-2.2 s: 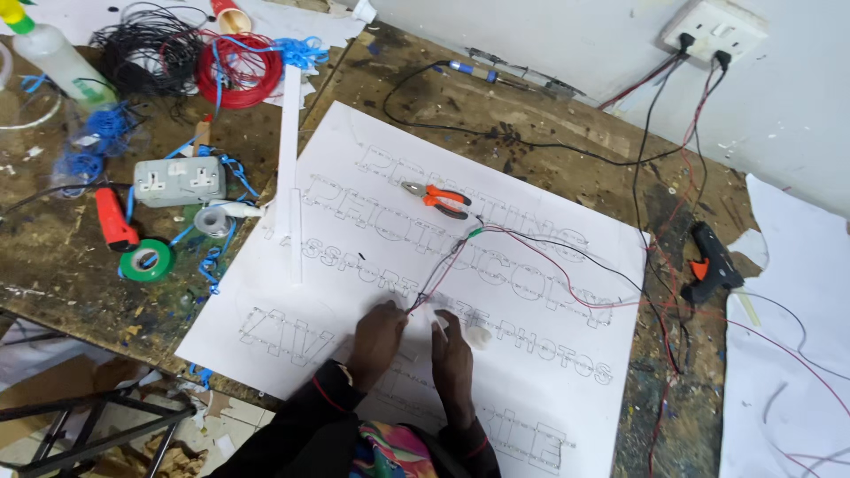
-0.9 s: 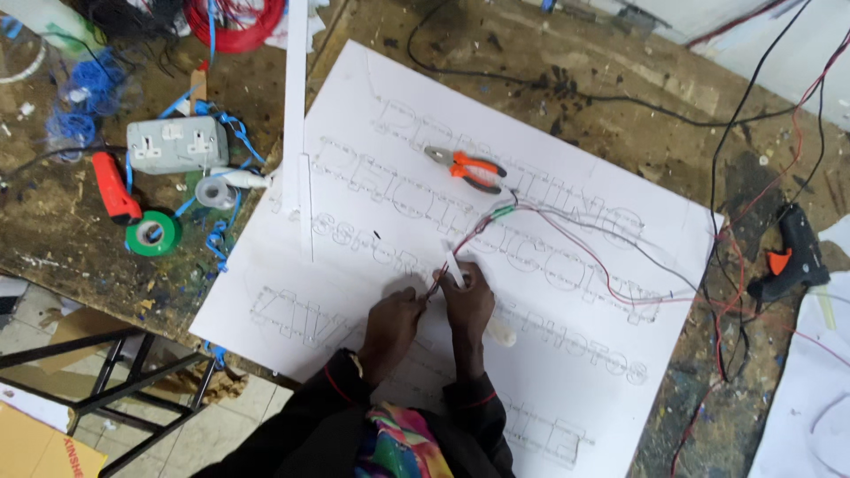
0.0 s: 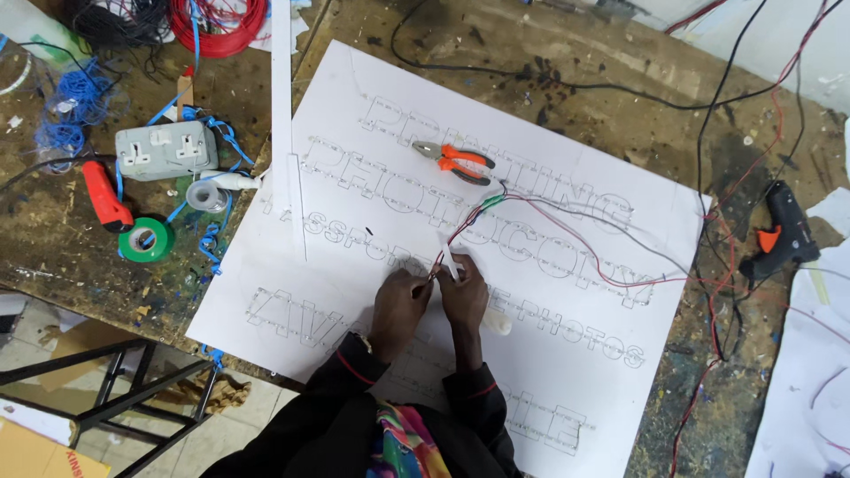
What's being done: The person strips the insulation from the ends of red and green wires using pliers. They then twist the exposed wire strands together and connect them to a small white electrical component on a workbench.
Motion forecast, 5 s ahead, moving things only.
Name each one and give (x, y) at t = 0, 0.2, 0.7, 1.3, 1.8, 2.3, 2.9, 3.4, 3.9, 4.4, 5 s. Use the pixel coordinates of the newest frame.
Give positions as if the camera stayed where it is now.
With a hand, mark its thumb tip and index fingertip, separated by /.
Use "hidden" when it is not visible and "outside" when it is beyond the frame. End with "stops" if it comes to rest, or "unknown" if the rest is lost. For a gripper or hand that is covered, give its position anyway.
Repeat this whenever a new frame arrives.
short white plastic strip: (450, 263) (450, 262) (447, 266) (451, 267) (438, 294) stops
left hand: (432, 281)/(428, 287) (434, 283)/(433, 287) (433, 281)/(431, 279) (424, 292)/(422, 292) (423, 296)/(414, 275) (419, 297)/(419, 288) (425, 299)/(423, 289) (423, 294)/(421, 290) (439, 292)/(424, 286) (440, 295)/(423, 288) (445, 300)/(423, 281)
right hand: (436, 268)/(449, 258) (437, 270)/(446, 263) (435, 274)/(446, 253) (445, 274)/(452, 255) (432, 296)/(431, 278) (423, 294)/(418, 287) (428, 287)/(425, 285) (437, 293)/(437, 298) (438, 299)/(446, 302) (434, 329)/(435, 329) (485, 329)/(502, 311)

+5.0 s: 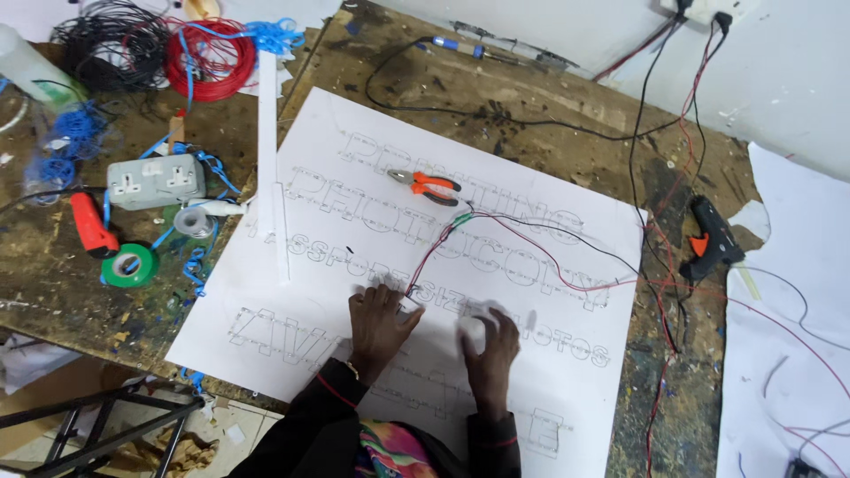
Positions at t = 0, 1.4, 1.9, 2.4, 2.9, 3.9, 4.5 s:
small translucent glue bottle: (473, 331) (451, 317) (448, 318) (437, 311) (443, 308) (468, 280) (498, 345)
short white plastic strip: (410, 301) (404, 307) (397, 307) (393, 306) (389, 304) (390, 303) (400, 312)
left hand: (422, 307)/(401, 290) (413, 317)/(401, 300) (402, 309)/(394, 298) (402, 303)/(391, 297) (397, 303)/(387, 298) (398, 297)/(390, 298) (411, 322)/(397, 303)
right hand: (461, 332)/(475, 314) (440, 312)/(444, 308) (438, 312)/(443, 312) (427, 302)/(431, 307) (427, 302)/(433, 297) (470, 268)/(447, 292) (525, 328)/(501, 329)

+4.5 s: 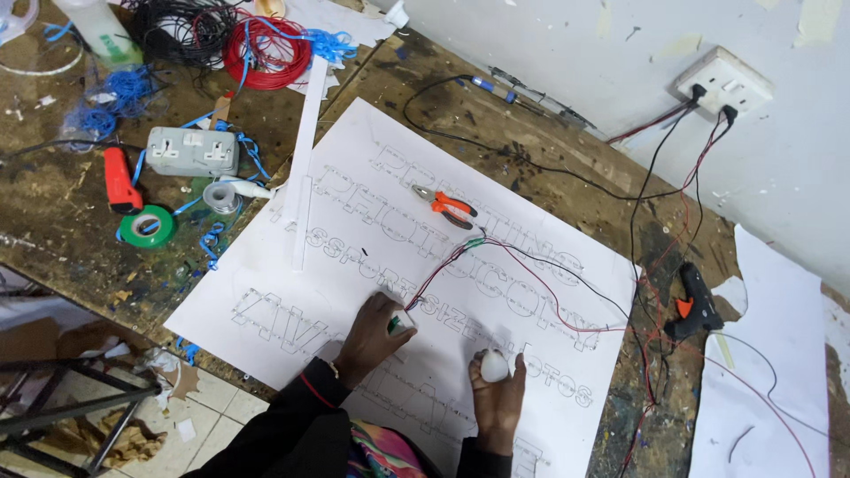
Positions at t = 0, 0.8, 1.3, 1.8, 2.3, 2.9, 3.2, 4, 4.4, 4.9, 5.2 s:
small translucent glue bottle: (494, 366) (420, 290) (416, 290) (420, 290) (434, 294) (428, 293) (428, 293) (452, 313) (457, 317) (454, 309) (434, 297)
short white plastic strip: (405, 319) (391, 327) stops
left hand: (415, 330)/(404, 309) (403, 343)/(391, 318) (405, 343)/(390, 319) (406, 334)/(386, 317) stops
right hand: (521, 354)/(498, 352) (406, 281)/(416, 284) (401, 282)/(413, 286) (404, 278)/(417, 282) (420, 279)/(429, 289) (417, 280)/(425, 292) (416, 279)/(424, 290) (442, 299)/(446, 311) (449, 301)/(452, 314) (444, 291)/(446, 304) (423, 282)/(428, 294)

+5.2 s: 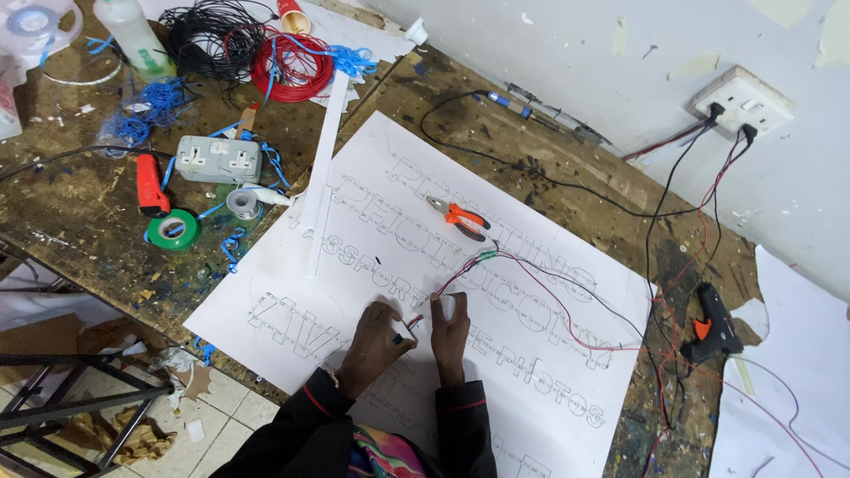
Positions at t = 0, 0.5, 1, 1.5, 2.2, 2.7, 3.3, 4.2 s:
small translucent glue bottle: (448, 307) (512, 332) (516, 360) (510, 353) (505, 349) (506, 347) (505, 346) (523, 340)
short white plastic strip: (402, 329) (416, 320) (425, 320) stops
left hand: (418, 340)/(401, 319) (426, 338)/(414, 314) (437, 333)/(419, 321) (426, 320)/(422, 318) (430, 327)/(420, 321) (433, 317)/(421, 321) (437, 324)/(418, 314) (439, 325)/(418, 313)
right hand: (436, 291)/(441, 303) (510, 314)/(510, 313) (526, 344)/(524, 364) (519, 339)/(515, 349) (518, 335)/(519, 339) (517, 334)/(511, 341) (516, 327)/(509, 336) (508, 339)/(526, 342)

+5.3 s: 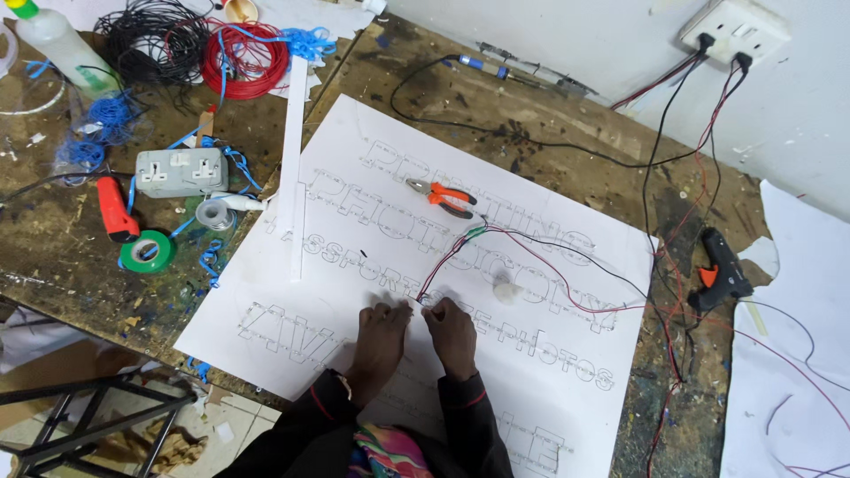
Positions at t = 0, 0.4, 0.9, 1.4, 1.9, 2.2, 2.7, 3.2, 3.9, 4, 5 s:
narrow white plastic strip: (297, 231) (297, 231) (297, 231) (297, 231) (297, 231) (297, 231) (297, 231) (297, 231) (302, 227) (306, 224) (407, 266)
left hand: (409, 321)/(411, 315) (407, 320)/(414, 311) (413, 319)/(416, 312) (416, 302)/(419, 307) (441, 266)/(438, 270) (442, 265)/(440, 269) (455, 254)/(448, 259) (452, 258)/(456, 260) (312, 243)/(291, 244) (310, 248)/(291, 244) (427, 276)/(415, 278)
right hand: (425, 312)/(435, 321) (425, 309)/(438, 314) (428, 311)/(441, 317) (473, 340)/(479, 355) (467, 249)/(474, 250) (465, 240)/(468, 241) (466, 245)/(465, 246) (460, 252)/(459, 247) (453, 263)/(476, 244) (448, 272)/(471, 255) (436, 291)/(432, 300)

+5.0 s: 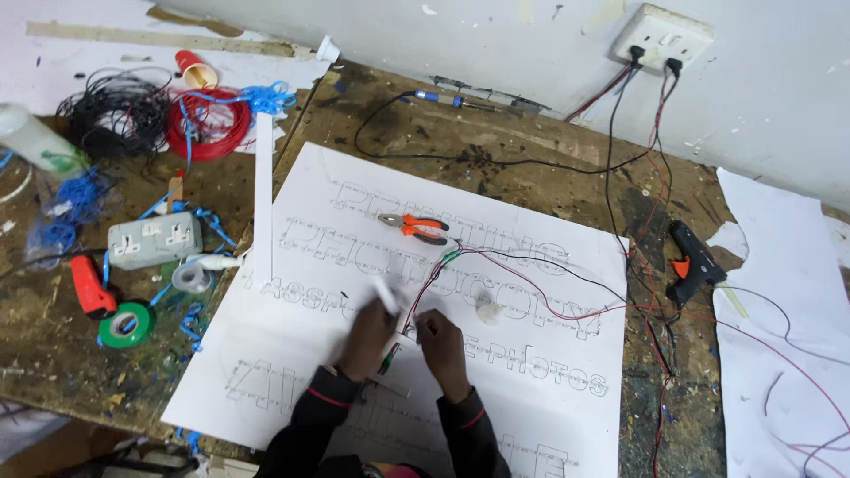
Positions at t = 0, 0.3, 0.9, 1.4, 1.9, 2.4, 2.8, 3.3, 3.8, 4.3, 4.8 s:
small translucent glue bottle: (487, 312) (487, 312) (487, 312) (487, 312) (490, 314) (455, 298) (444, 296) (444, 298) (453, 297) (451, 296) (457, 293)
narrow white plastic strip: (388, 297) (291, 248) (301, 255) stops
left hand: (407, 305)/(396, 309) (322, 271)/(284, 254) (424, 296)/(411, 294) (421, 303)/(408, 308) (419, 306)/(415, 298) (409, 303)/(396, 304) (404, 296)/(397, 303) (401, 303)/(396, 308) (402, 302)/(394, 301) (401, 306)/(393, 300) (398, 312)/(390, 306)
right hand: (417, 319)/(415, 328) (432, 302)/(435, 297) (423, 298)/(422, 295) (443, 310)/(448, 314) (485, 313)/(491, 312) (442, 294)/(452, 299) (432, 294)/(441, 296) (431, 296)/(442, 295) (441, 294)/(449, 298) (440, 293)/(447, 297) (444, 287)/(449, 293)

